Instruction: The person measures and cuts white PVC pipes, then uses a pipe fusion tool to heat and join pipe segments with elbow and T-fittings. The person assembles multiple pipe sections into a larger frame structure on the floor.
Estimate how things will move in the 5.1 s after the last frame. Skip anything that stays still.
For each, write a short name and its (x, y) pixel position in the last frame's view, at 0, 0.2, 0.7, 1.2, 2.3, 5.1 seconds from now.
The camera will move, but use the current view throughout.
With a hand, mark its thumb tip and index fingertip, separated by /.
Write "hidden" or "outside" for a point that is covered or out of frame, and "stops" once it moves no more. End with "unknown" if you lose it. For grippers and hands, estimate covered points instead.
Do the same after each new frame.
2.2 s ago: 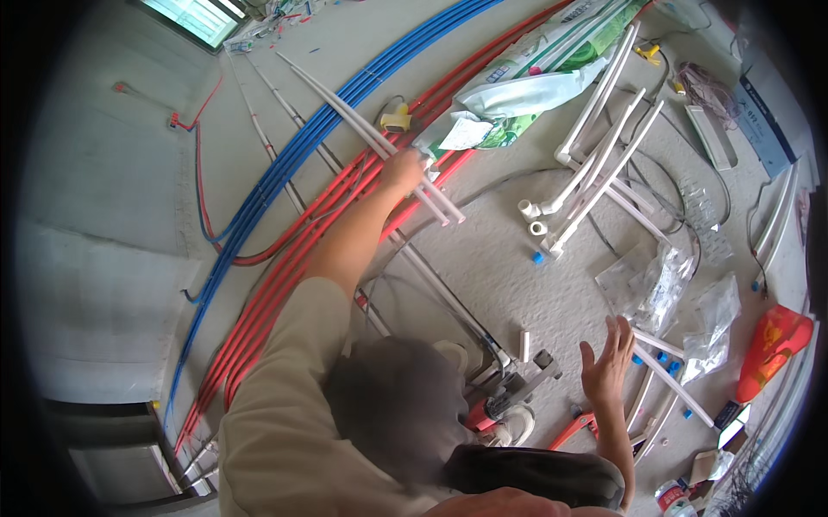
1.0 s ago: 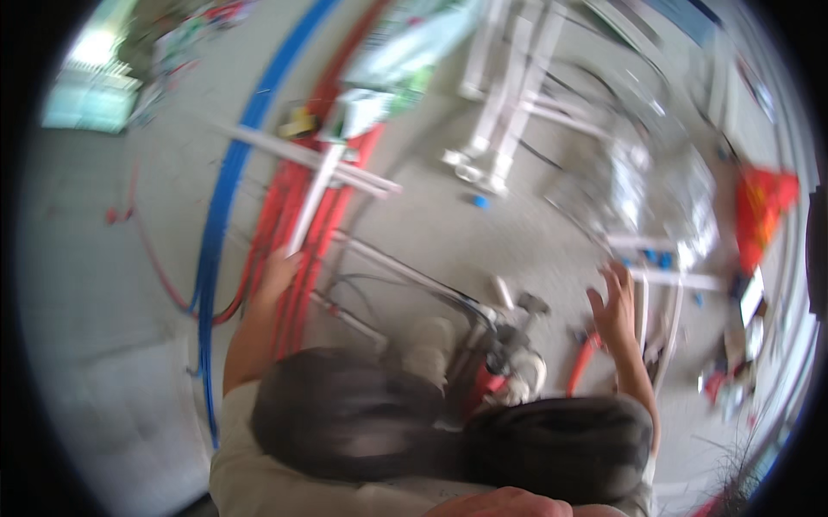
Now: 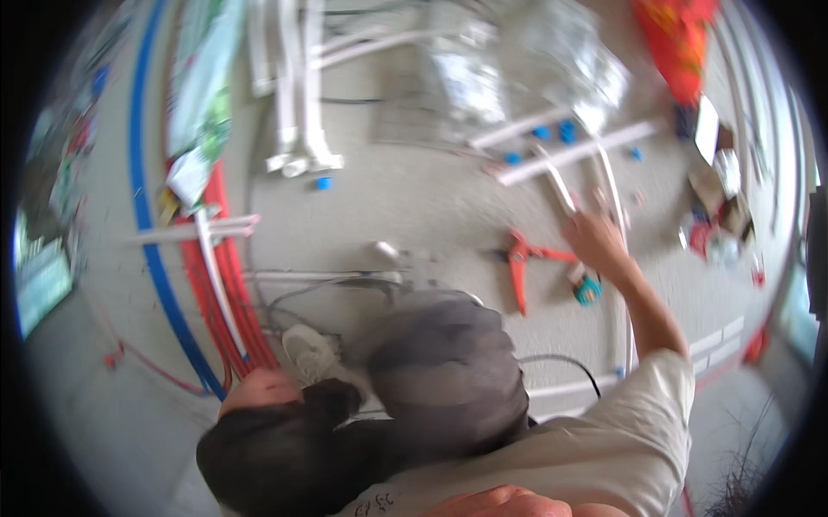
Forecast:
long white PVC pipe: (217, 284) (217, 284) (217, 284) (233, 404) (275, 345) hidden
left hand: (298, 401)/(304, 397) (299, 362)/(294, 346) (255, 280)/(246, 278) (270, 378)/(265, 373) (317, 436)/(307, 433) unknown
right hand: (567, 234)/(573, 236) (557, 239)/(566, 238) (354, 225)/(362, 215) (236, 258)/(228, 246) (228, 288)/(210, 282) unknown

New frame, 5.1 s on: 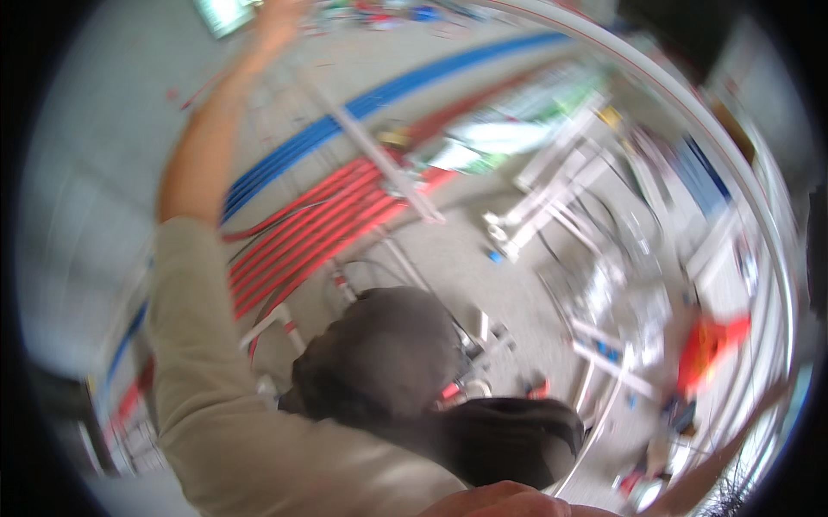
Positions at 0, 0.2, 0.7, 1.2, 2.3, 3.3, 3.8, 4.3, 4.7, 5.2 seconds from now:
long white PVC pipe: (634, 67) (584, 182) (446, 174) (439, 200) (455, 248) (487, 233) (422, 223) (426, 209) (429, 212) (492, 252)
yellow and teal tape measure: hidden hidden hidden hidden (547, 459) (505, 310) (418, 235) (405, 211) stops
blue pipe end cap: hidden hidden hidden hidden (551, 365) (578, 344) (558, 356) (556, 354) hidden hidden
left hand: (382, 28)/(379, 24) (466, 91)/(481, 91) (430, 166)/(431, 162) (435, 215)/(435, 210) (463, 280)/(473, 271) (518, 334)/(535, 300) (418, 243)/(427, 237) (406, 214)/(399, 214) (409, 215)/(405, 203) (410, 219)/(409, 212)
right hand: (784, 320)/(791, 313) (645, 267)/(644, 245) (587, 332)/(595, 324) (610, 345)/(618, 339) (502, 426)/(543, 410) (510, 332)/(539, 306) (587, 381)/(583, 386) (559, 357)/(554, 359) (578, 359)/(572, 356) (673, 433)/(667, 437)

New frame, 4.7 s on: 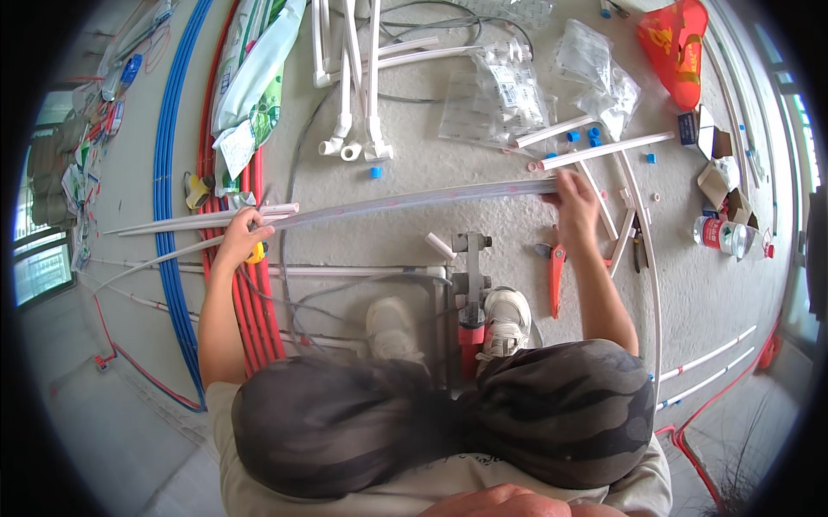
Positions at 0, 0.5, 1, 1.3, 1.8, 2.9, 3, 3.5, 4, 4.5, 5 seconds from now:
long white PVC pipe: (265, 227) (344, 205) (377, 167) (423, 120) (428, 144) (409, 164) (410, 167) (384, 172) (365, 181) (375, 169) (375, 170)
yellow and teal tape measure: (255, 251) (257, 251) (285, 214) (333, 172) (353, 188) (367, 196) (368, 198) (341, 209) (321, 220) (295, 218) (292, 217)
red pipe cutter: (556, 261) (556, 261) (556, 261) (556, 261) (566, 261) (610, 176) (615, 172) (638, 161) (654, 169) (614, 197) (556, 204)
left hand: (269, 230)/(255, 227) (273, 235)/(264, 232) (312, 194)/(301, 194) (362, 149)/(350, 149) (389, 163)/(377, 165) (405, 174)/(389, 176) (409, 175)/(392, 178) (378, 183)/(365, 184) (351, 193)/(335, 194) (318, 190)/(300, 194) (316, 192)/(300, 197)
right hand: (561, 171)/(551, 171) (717, 163)/(714, 168) (628, 209)/(650, 200) (535, 313)/(573, 262) (559, 297)/(580, 257) (587, 155)/(582, 156) (598, 154)/(586, 145) (612, 144)/(604, 133) (637, 147)/(630, 137) (580, 197)/(585, 199) (527, 242)/(542, 197)

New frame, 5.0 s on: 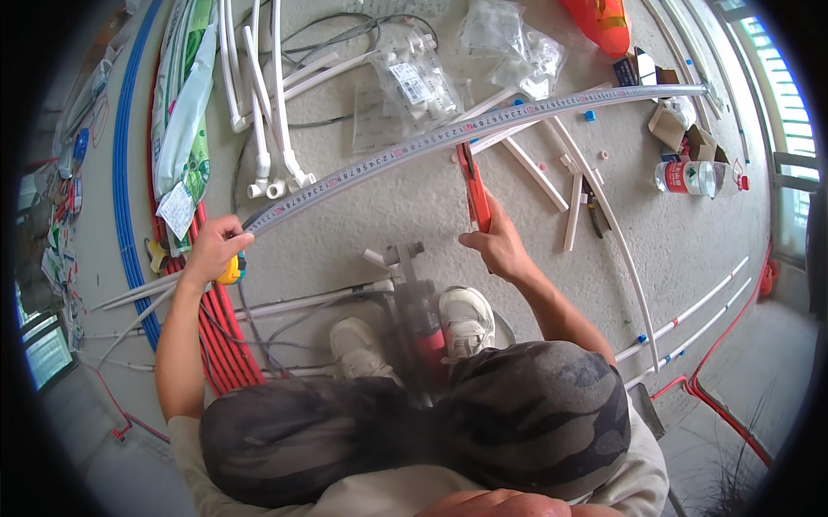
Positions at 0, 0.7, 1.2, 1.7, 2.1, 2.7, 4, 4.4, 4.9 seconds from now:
long white PVC pipe: (304, 200) (302, 212) (316, 217) (344, 213) (355, 208) (329, 205) (337, 210) (230, 274) (200, 316)
yellow and teal tape measure: (230, 269) (235, 272) (235, 254) (335, 198) (345, 193) (361, 185) stops
red pipe cutter: (476, 194) (477, 193) (475, 197) (472, 209) (466, 208) (449, 199) (447, 208) (505, 252) (528, 281)
left hand: (250, 238)/(237, 246) (256, 242)/(242, 249) (262, 226)/(256, 220) (371, 182)/(354, 163) (389, 181)/(382, 160) (424, 175)/(425, 169) (427, 176)/(417, 178) (364, 220)/(359, 220) (308, 283)/(305, 272)
right hand: (462, 237)/(470, 187) (466, 239)/(473, 182) (464, 243)/(469, 187) (467, 253)/(472, 200) (462, 254)/(469, 200) (447, 245)/(452, 193) (426, 231)/(451, 243) (494, 279)/(516, 272) (542, 166)/(532, 172)

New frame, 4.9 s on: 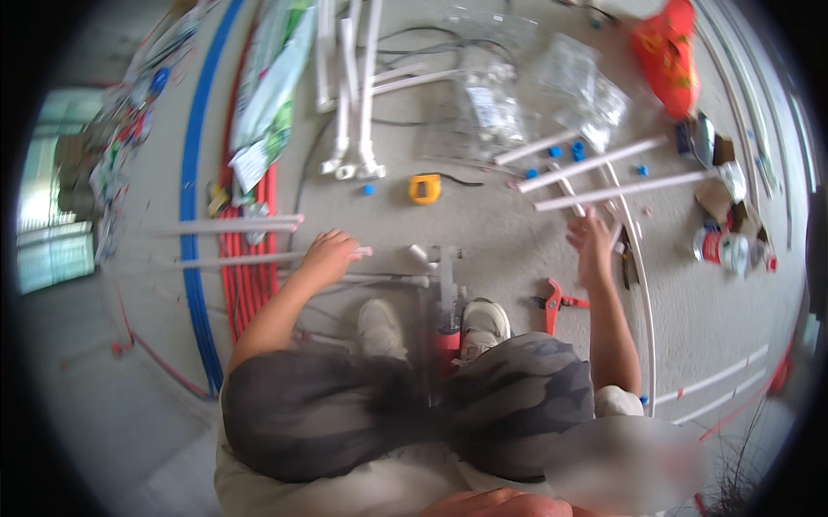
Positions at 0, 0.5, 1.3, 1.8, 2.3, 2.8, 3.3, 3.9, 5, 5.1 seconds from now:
short straight white PVC pipe: (627, 189) (619, 189) (398, 239) (318, 189) (355, 156) (282, 137) (383, 168) (355, 204) (339, 230) (330, 224)
white pipe with elbow and T-fitting: (343, 103) (343, 103) (343, 103) (343, 103) (343, 103) (330, 94) (506, 190) (581, 122) (599, 107) (608, 130)
blue pipe end cap: hidden hidden (637, 211) (580, 218) (576, 221) (570, 225) stops
left hand: (354, 259)/(354, 249) (452, 251)/(460, 204) (404, 245)/(391, 244) (329, 197)/(319, 193) (352, 172)/(352, 168) (312, 153)/(311, 146) (379, 248)/(395, 228) (338, 216)/(337, 196) (397, 243)/(397, 219) (394, 238)/(391, 215)
right hand: (590, 209)/(581, 213) (499, 218)/(499, 208) (597, 156)/(581, 157) (567, 215)/(578, 209) (554, 230)/(562, 217) (519, 218)/(517, 209) (442, 231)/(414, 167) (528, 192)/(529, 186) (532, 195)/(534, 170) (522, 221)/(513, 212)

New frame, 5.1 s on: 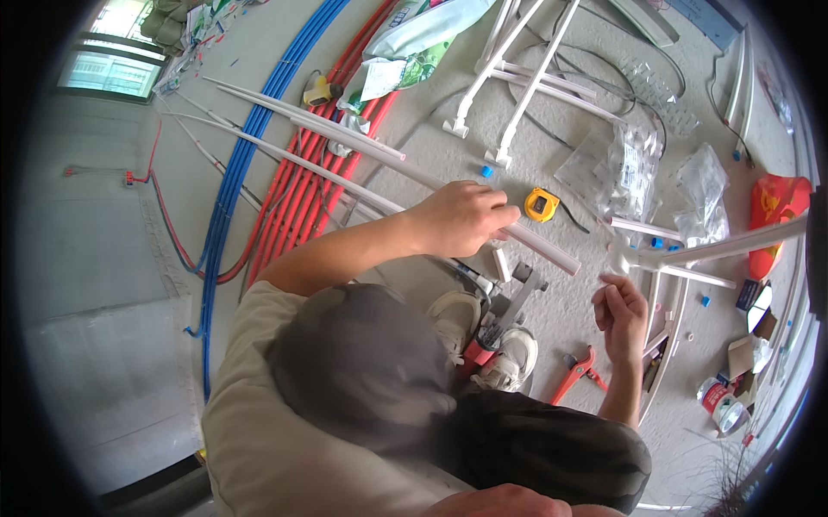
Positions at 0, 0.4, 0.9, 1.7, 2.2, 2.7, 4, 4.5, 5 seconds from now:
short straight white PVC pipe: (433, 185) (413, 188) (417, 188) (531, 247) (489, 271) (383, 190) (403, 209) (405, 207) (411, 210)
white pipe with elbow and T-fitting: (712, 249) (673, 209) (677, 215) (620, 173) (664, 191) (667, 348) (654, 248) (645, 243) (643, 248)
left hand: (501, 238)/(512, 215) (470, 216)/(473, 198) (478, 210)/(471, 199) (552, 279)/(546, 279) (554, 296)/(547, 280) (424, 216)/(427, 212) (470, 252)/(470, 242) (471, 262)/(474, 247) (483, 267)/(473, 259)
right hand: (612, 284)/(607, 272) (620, 284)/(613, 283) (630, 178)/(638, 166) (569, 270)/(575, 272) (556, 293)/(537, 268) (576, 315)/(583, 291) (546, 301)/(545, 297) (543, 306)/(541, 299) (539, 309)/(540, 300)

